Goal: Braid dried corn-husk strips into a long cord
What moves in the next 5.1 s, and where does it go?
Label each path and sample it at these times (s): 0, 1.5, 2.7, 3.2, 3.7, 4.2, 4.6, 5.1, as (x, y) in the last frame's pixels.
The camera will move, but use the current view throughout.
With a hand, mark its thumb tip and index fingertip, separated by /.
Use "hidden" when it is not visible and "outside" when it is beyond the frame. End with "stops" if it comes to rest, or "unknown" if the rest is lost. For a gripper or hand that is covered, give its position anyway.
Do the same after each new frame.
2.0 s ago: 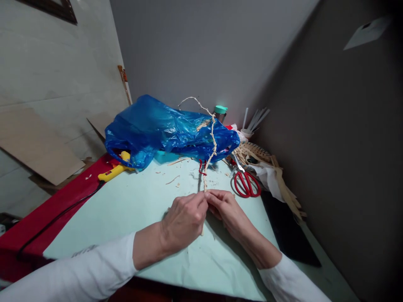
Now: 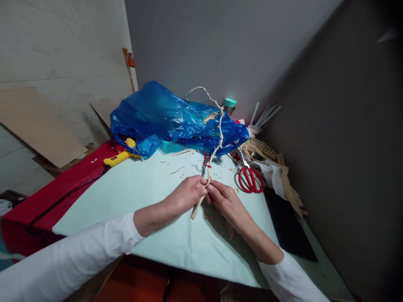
braided corn-husk cord: (213, 154) (214, 155) (218, 151) (219, 151) (221, 149) (220, 147) (216, 151) (214, 152)
left hand: (210, 191)/(210, 191) (209, 190)/(208, 196) (212, 191)/(209, 194) (204, 187)/(202, 193) (207, 181)/(203, 190) (218, 187)/(209, 190) (206, 191)/(204, 195) (203, 192)/(202, 195)
right hand: (206, 185)/(210, 200) (212, 193)/(212, 203) (207, 187)/(206, 196) (209, 186)/(211, 206) (212, 185)/(208, 198) (209, 185)/(208, 200) (208, 194)/(207, 202) (240, 149)/(232, 151)

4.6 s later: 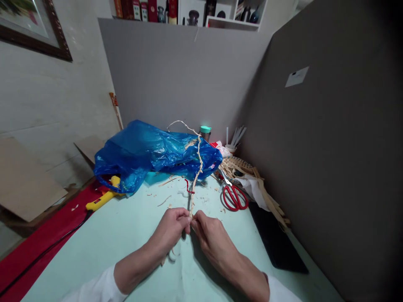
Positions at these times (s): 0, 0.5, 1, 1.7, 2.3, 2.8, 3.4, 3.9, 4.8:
wide dried corn husk: hidden hidden hidden hidden hidden hidden (269, 200) (277, 201) (269, 181)
left hand: (192, 220)/(191, 224) (191, 221)/(189, 224) (189, 223)/(189, 225) (190, 227)/(188, 225) (189, 229)/(188, 226) (190, 222)/(188, 226) (192, 219)/(189, 225) stops
right hand: (194, 222)/(195, 231) (216, 172)/(210, 175) (200, 171)/(200, 166) (197, 141)/(199, 138) (198, 143)/(197, 141) (206, 138)/(203, 127) (253, 173)/(251, 173) (264, 177)/(264, 179) (254, 155)/(253, 160)

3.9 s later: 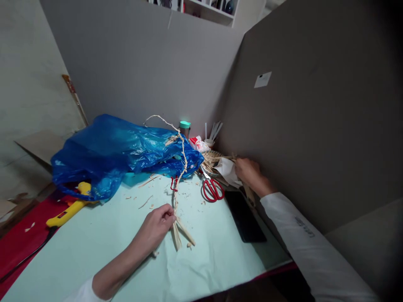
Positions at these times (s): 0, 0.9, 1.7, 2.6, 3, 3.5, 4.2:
wide dried corn husk: (247, 188) (240, 172) (181, 211) (178, 222) (179, 220) (183, 221) (184, 221)
right hand: (237, 169)/(237, 170) (228, 150)/(228, 154) (177, 201)/(173, 208) (178, 207)/(184, 210) (177, 208)/(179, 207) (179, 208)/(184, 209) (178, 209)/(177, 209)

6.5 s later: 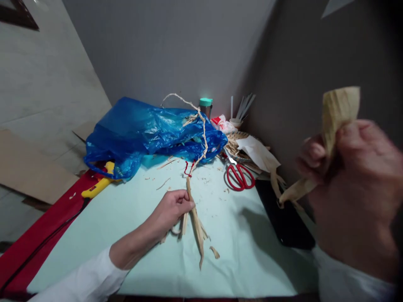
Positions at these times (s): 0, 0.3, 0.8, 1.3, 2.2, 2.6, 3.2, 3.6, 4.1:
wide dried corn husk: (327, 147) (257, 165) (259, 178) stops
narrow corn-husk strip: (196, 221) (200, 218) (207, 227) (204, 208) (227, 235) (231, 251) (228, 254) (226, 254) (197, 253)
left hand: (198, 205)/(191, 210) (199, 204)/(195, 204) (197, 201)/(196, 195) (199, 200)/(193, 198) (197, 199)/(203, 199) (196, 197)/(202, 194) (196, 198)/(203, 193) (197, 199)/(204, 193) (196, 202)/(200, 204)
right hand: (334, 131)/(339, 142) (255, 154)/(252, 135) (210, 218)/(198, 216) (195, 204)/(199, 218) (208, 204)/(216, 223) (206, 202)/(213, 229) (201, 214)/(203, 234) (201, 212)/(200, 231) (198, 203)/(204, 217)

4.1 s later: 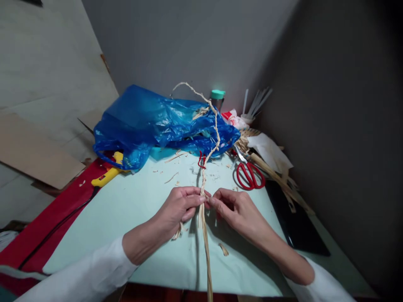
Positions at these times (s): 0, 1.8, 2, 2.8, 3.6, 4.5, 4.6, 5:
narrow corn-husk strip: (207, 247) hidden (202, 215) (201, 237) (200, 263) (184, 253) (185, 253) (194, 260)
clear bottle with green lid: (217, 101) hidden (248, 59) (233, 206) (321, 262) (321, 262) (321, 262) hidden

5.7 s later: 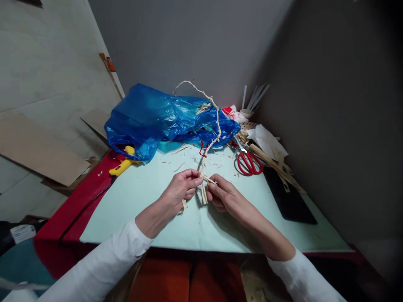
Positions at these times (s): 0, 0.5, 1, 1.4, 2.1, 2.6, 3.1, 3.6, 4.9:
narrow corn-husk strip: (212, 182) (210, 177) (211, 178) (211, 181) hidden hidden (175, 219) (178, 218) (171, 194)
left hand: (207, 180)/(201, 179) (209, 178)/(207, 174) (210, 177)/(209, 178) (212, 178)/(209, 181) (214, 181)/(215, 183) (213, 179)/(212, 181) (212, 180)/(210, 179) (209, 174)/(202, 174) (214, 195)/(215, 200)
right hand: (210, 182)/(211, 194) (211, 178)/(214, 189) (213, 179)/(217, 191) (213, 186)/(213, 194) (210, 191)/(214, 192) (209, 196)/(209, 188) (205, 178)/(203, 187) (206, 178)/(201, 183) (212, 177)/(213, 183)

